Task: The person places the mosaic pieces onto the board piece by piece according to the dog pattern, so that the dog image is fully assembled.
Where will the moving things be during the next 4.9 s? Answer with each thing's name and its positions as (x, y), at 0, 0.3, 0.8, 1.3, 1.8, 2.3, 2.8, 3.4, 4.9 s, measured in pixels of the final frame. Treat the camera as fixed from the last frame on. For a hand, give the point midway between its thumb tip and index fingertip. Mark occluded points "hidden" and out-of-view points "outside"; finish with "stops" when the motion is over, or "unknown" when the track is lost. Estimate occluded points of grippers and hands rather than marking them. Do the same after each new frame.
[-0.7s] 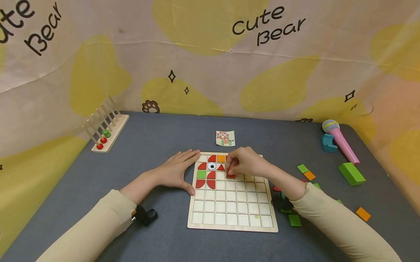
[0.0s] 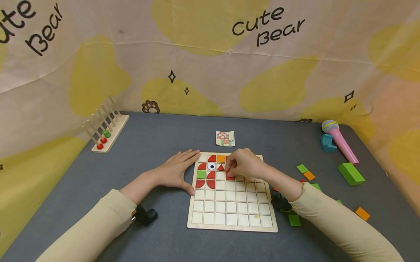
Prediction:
red quarter-circle tile: (275, 189) (275, 189) (275, 189) (275, 189) (276, 188) (274, 183) (259, 174) (235, 180) (230, 186)
right hand: (224, 175) (225, 175) (246, 169) (274, 183) (275, 188) (273, 184) (256, 177) (232, 180) (226, 184)

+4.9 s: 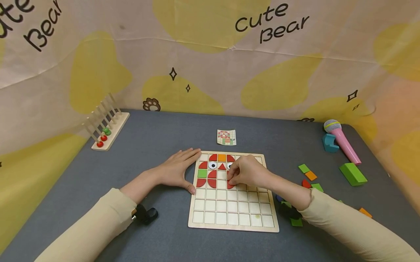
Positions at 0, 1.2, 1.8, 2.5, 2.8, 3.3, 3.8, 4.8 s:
orange square tile: (299, 189) (299, 189) (296, 187) (271, 175) (249, 173) (226, 175) (222, 184) (222, 184)
right hand: (227, 183) (295, 188) (294, 188) (267, 175) (246, 173) (222, 173) (220, 181) (225, 176)

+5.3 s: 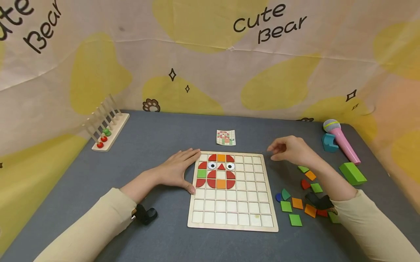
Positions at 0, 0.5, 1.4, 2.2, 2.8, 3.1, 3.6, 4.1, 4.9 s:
green square tile: (303, 169) (303, 169) (300, 166) (261, 165) (232, 180) (223, 191) (220, 195) stops
right hand: (268, 156) (297, 163) (298, 166) (260, 163) (232, 179) (223, 188) (220, 192) (219, 192) (243, 171)

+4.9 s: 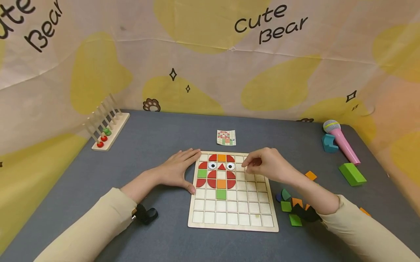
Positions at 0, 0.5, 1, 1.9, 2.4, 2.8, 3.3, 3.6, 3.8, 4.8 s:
green square tile: (286, 207) (286, 207) (286, 207) (270, 194) (241, 194) (225, 200) (221, 206) stops
right hand: (243, 171) (275, 190) (283, 207) (267, 195) (238, 193) (225, 198) (220, 204) (220, 204) (220, 205) (282, 207)

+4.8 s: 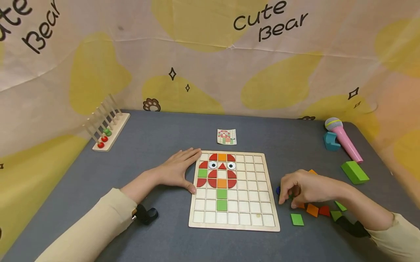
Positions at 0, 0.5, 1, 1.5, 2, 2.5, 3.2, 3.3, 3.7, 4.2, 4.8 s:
green square tile: (297, 220) (297, 220) (292, 214) (284, 203) (253, 200) (233, 199) (221, 217) stops
right hand: (283, 206) (293, 224) (290, 218) (281, 205) (249, 204) (228, 199) (219, 216) (219, 217) (219, 218) (227, 193) (277, 156)

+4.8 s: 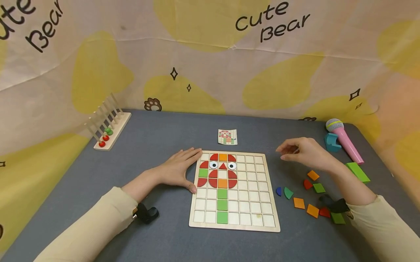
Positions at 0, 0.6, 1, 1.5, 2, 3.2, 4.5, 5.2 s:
orange square tile: (313, 175) (313, 175) (311, 174) (308, 171) (280, 168) (235, 192) (234, 195) (233, 195)
right hand: (278, 156) (305, 173) (309, 176) (302, 169) (274, 167) (231, 190) (232, 191) (277, 179)

